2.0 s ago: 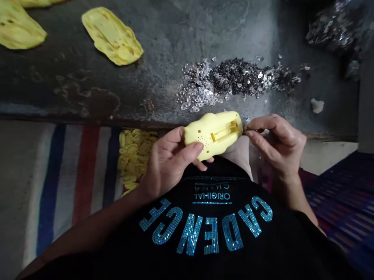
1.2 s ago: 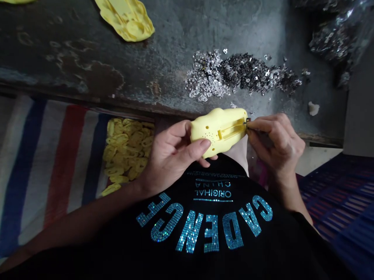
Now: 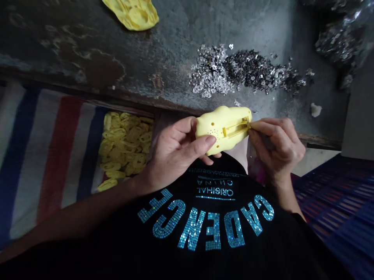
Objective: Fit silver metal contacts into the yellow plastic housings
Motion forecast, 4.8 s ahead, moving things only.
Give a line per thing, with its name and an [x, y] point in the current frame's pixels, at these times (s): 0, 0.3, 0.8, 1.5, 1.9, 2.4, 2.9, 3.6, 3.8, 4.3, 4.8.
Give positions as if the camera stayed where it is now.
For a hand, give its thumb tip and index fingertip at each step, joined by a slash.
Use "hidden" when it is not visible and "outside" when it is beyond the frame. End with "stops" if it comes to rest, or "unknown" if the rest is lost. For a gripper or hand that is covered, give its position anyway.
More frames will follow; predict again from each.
yellow plastic housing: [224, 129] [227, 132] [249, 170] [225, 151] [231, 135] [217, 121] [224, 128] [218, 128] [222, 130] stops
silver metal contact: hidden hidden hidden hidden hidden [253, 109] [250, 111] [252, 117] [248, 128] [240, 131] [237, 131]
left hand: [217, 140]/[212, 137] [224, 150]/[215, 146] [229, 222]/[265, 139] [227, 162]/[234, 128] [222, 156]/[214, 133] [206, 121]/[199, 121] [216, 116]/[204, 126] [209, 118]/[200, 125] [215, 122]/[204, 129] [216, 130]/[208, 138] [220, 134]/[219, 132]
right hand: [252, 130]/[249, 128] [245, 133]/[247, 115] [258, 153]/[268, 133] [245, 149]/[256, 136] [241, 139]/[242, 133] [257, 112]/[251, 109] [252, 115]/[248, 112] [251, 120]/[252, 121] [248, 131]/[248, 132] [244, 134]/[239, 135] [243, 137]/[234, 135]

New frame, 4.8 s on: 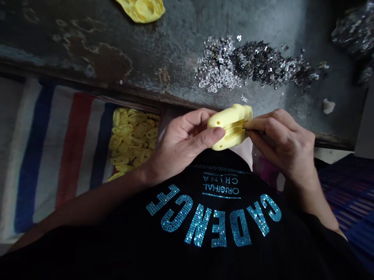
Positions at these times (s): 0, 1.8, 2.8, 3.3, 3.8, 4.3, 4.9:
yellow plastic housing: [230, 127] [254, 136] [205, 110] [223, 114] [231, 129] [232, 132] [228, 127]
silver metal contact: hidden hidden [245, 102] [257, 107] [247, 120] [245, 125] [238, 123]
left hand: [226, 129]/[225, 127] [235, 151]/[250, 126] [185, 125]/[191, 94] [209, 122]/[212, 98] [224, 143]/[226, 109] [234, 157]/[231, 115] [229, 142]/[223, 109]
right hand: [250, 133]/[240, 131] [267, 142]/[293, 106] [249, 102]/[246, 107] [257, 106]/[258, 109] [252, 123]/[248, 120] [246, 125]/[246, 127] [252, 129]/[243, 124]

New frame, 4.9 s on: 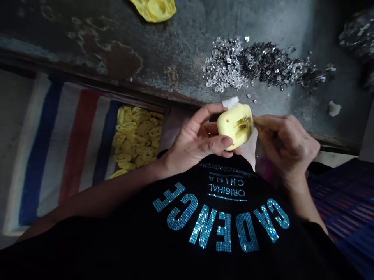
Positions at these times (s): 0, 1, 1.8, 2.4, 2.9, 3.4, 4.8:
yellow plastic housing: [236, 126] [241, 128] [270, 151] [124, 131] hidden hidden hidden
yellow plastic housing: [153, 8] [153, 8] [153, 8] [153, 8] [143, 13] [182, 86] [221, 128]
left hand: [237, 140]/[230, 108] [244, 154]/[236, 110] [264, 197]/[274, 144] [136, 151]/[126, 136] [137, 93]/[101, 32] [182, 107]/[169, 74] [215, 118]/[213, 112]
right hand: [258, 128]/[250, 124] [256, 125]/[256, 115] [274, 146]/[287, 118] [203, 35]/[197, 14] [155, 43]/[157, 43] [301, 110]/[297, 109] [256, 104]/[255, 103]

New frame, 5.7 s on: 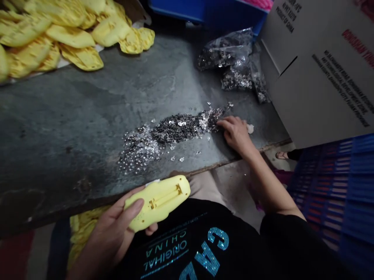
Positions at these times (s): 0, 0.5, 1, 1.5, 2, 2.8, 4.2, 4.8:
yellow plastic housing: [158, 202] [157, 201] [164, 203] [164, 207] [167, 206] [169, 203] [138, 229] [156, 228]
silver metal contact: hidden hidden hidden hidden hidden [225, 150] [185, 190] hidden
left hand: [155, 198]/[148, 189] [154, 194]/[149, 188] [158, 199]/[157, 189] [159, 201]/[154, 192] [162, 201]/[157, 190] [159, 195]/[160, 190] [147, 211]/[149, 212] [173, 261]/[165, 216]
right hand: [227, 131]/[215, 124] [229, 115]/[220, 110] [233, 139]/[228, 136] [228, 150]/[226, 150] [235, 141]/[232, 141] [226, 155]/[225, 155] [194, 192]/[179, 195] [185, 199]/[184, 178]

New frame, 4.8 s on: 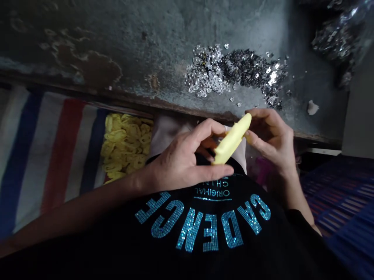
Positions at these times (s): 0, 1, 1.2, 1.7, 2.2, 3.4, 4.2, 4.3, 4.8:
yellow plastic housing: [233, 139] [234, 138] [218, 132] [207, 129] [191, 119] [207, 139] [209, 138] stops
silver metal contact: hidden hidden hidden hidden [236, 105] [220, 133] stops
left hand: [229, 173]/[231, 138] [223, 148]/[227, 123] [218, 118]/[211, 126] [197, 134]/[197, 121] [181, 110]/[175, 115] [207, 128]/[200, 133] [212, 127]/[202, 134] [212, 126]/[203, 133] [213, 127]/[205, 133]
right hand: [241, 137]/[246, 118] [240, 141]/[251, 129] [229, 155]/[230, 125] [233, 140]/[233, 124] [237, 105]/[237, 107] [218, 137]/[227, 137] [215, 134]/[226, 137] [215, 134]/[226, 137] [220, 133]/[229, 137]

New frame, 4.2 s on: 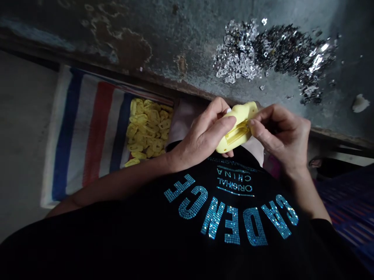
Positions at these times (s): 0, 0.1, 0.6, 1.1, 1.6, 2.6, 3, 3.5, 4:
yellow plastic housing: [237, 128] [238, 127] [238, 128] [239, 128] [238, 128] [272, 144] [237, 131] [234, 121] [244, 125]
silver metal contact: hidden hidden hidden hidden hidden hidden hidden [284, 98] [263, 122]
left hand: [242, 115]/[228, 123] [243, 114]/[229, 122] [243, 116]/[231, 122] [244, 113]/[231, 122] [241, 112]/[230, 121] [267, 185]/[279, 147] [240, 147]/[246, 109] [234, 124]/[233, 94] [249, 132]/[247, 96]
right hand: [244, 123]/[253, 128] [245, 124]/[253, 129] [249, 123]/[255, 129] [249, 123]/[254, 130] [256, 130]/[248, 122] [274, 138]/[292, 111] [248, 133]/[255, 108] [286, 99]/[284, 99] [265, 128]/[262, 126]

